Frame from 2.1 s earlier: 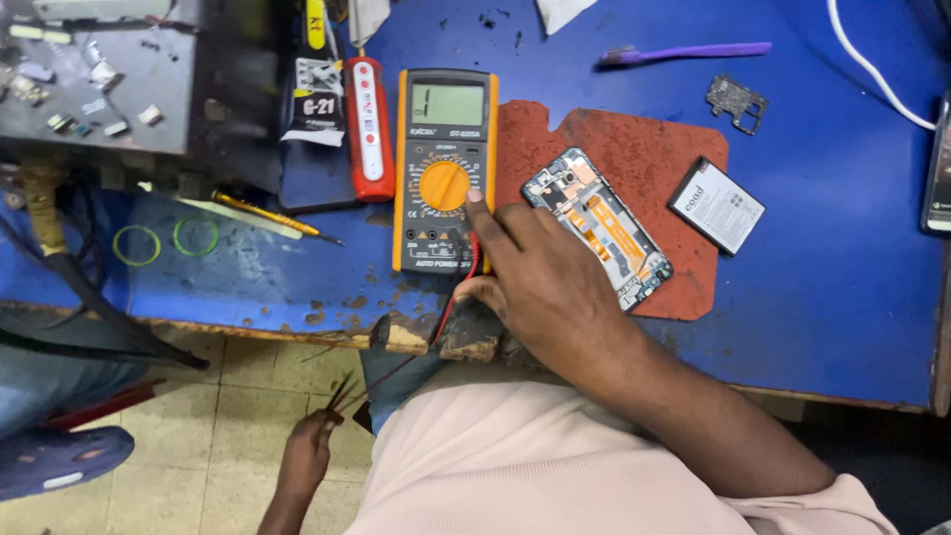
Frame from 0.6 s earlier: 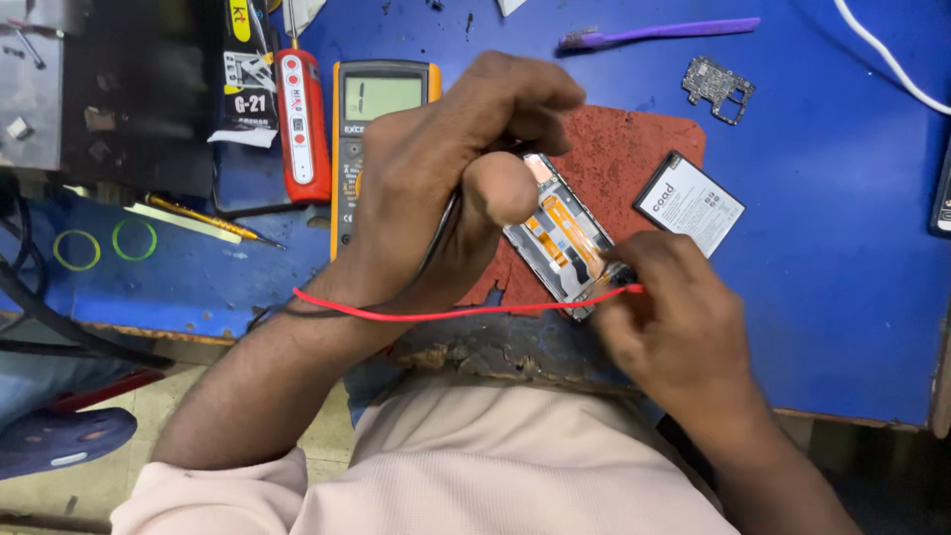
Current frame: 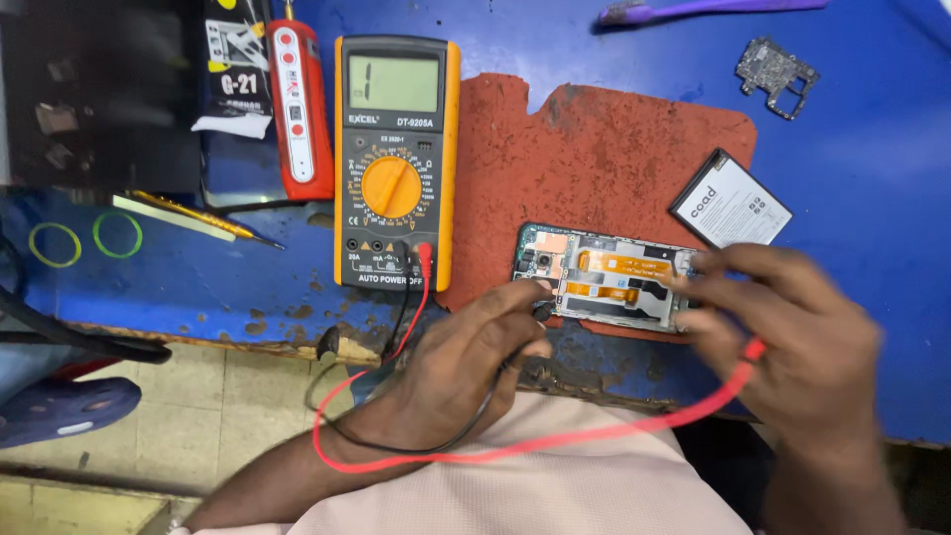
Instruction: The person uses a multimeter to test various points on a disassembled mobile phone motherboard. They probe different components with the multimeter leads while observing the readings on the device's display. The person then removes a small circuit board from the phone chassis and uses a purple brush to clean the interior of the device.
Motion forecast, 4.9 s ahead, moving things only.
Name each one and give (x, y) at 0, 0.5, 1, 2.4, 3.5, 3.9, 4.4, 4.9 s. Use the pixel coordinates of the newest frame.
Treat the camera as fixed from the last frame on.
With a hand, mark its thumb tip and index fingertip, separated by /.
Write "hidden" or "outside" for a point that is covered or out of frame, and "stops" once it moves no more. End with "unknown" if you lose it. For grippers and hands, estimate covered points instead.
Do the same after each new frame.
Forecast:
red multimeter probe: (731, 330) (636, 330) (614, 326) (510, 363) (529, 342) stops
black multimeter probe: (520, 339) (518, 321) (519, 328) (661, 297) (620, 326) (623, 327) (643, 303) (636, 298)
right hand: (675, 331)/(690, 281) (602, 313)/(611, 303) (582, 310)/(592, 298) (635, 296)/(664, 302) (587, 311)/(606, 310) (587, 311)/(607, 307) (606, 290)/(639, 284) (602, 284)/(641, 283)

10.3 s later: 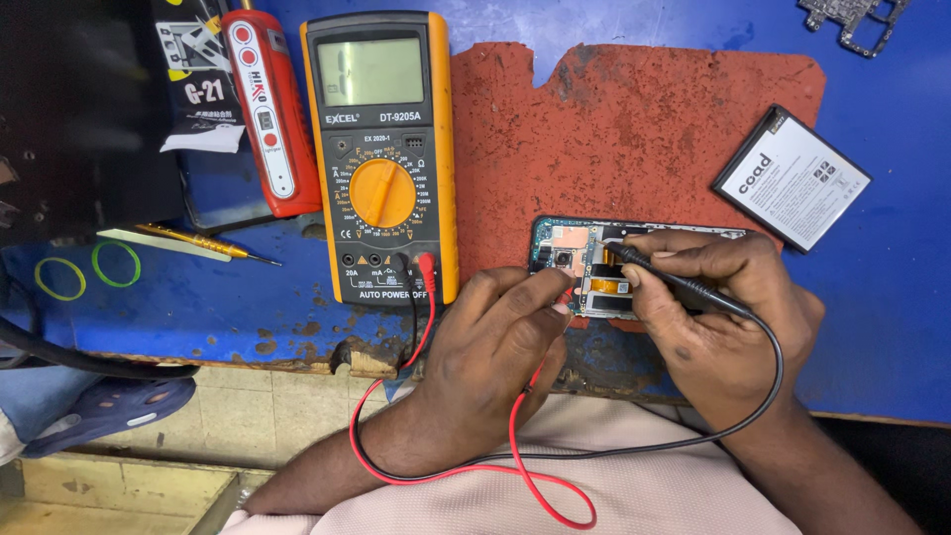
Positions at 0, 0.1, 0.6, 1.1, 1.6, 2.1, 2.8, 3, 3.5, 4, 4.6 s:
black multimeter probe: (678, 281) (677, 281) (677, 282) (676, 281) (676, 280) (679, 282) (678, 282) (677, 282) (677, 288) (660, 312) (661, 312)
right hand: (636, 265)/(679, 262) (637, 266)/(680, 262) (635, 266)/(677, 263) (636, 266)/(675, 262) (638, 264)/(681, 261) (637, 264)/(675, 263) (636, 267)/(675, 263) (635, 266)/(675, 262) (636, 271)/(677, 269) (610, 293)/(652, 289) (608, 294)/(652, 288)

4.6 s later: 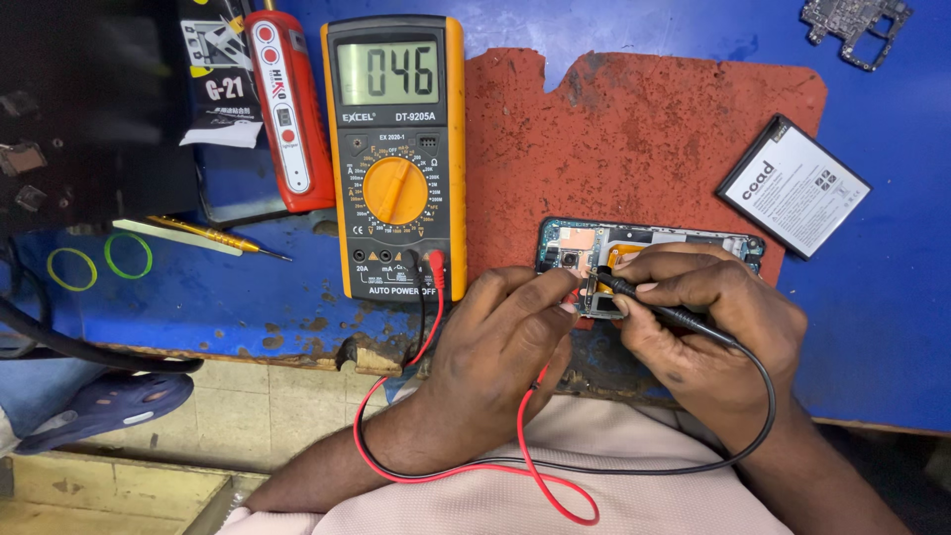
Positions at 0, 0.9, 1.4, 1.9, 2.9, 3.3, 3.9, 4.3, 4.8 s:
black multimeter probe: (667, 312) (682, 291) stops
right hand: (616, 294)/(660, 288) (644, 272)/(686, 270) stops

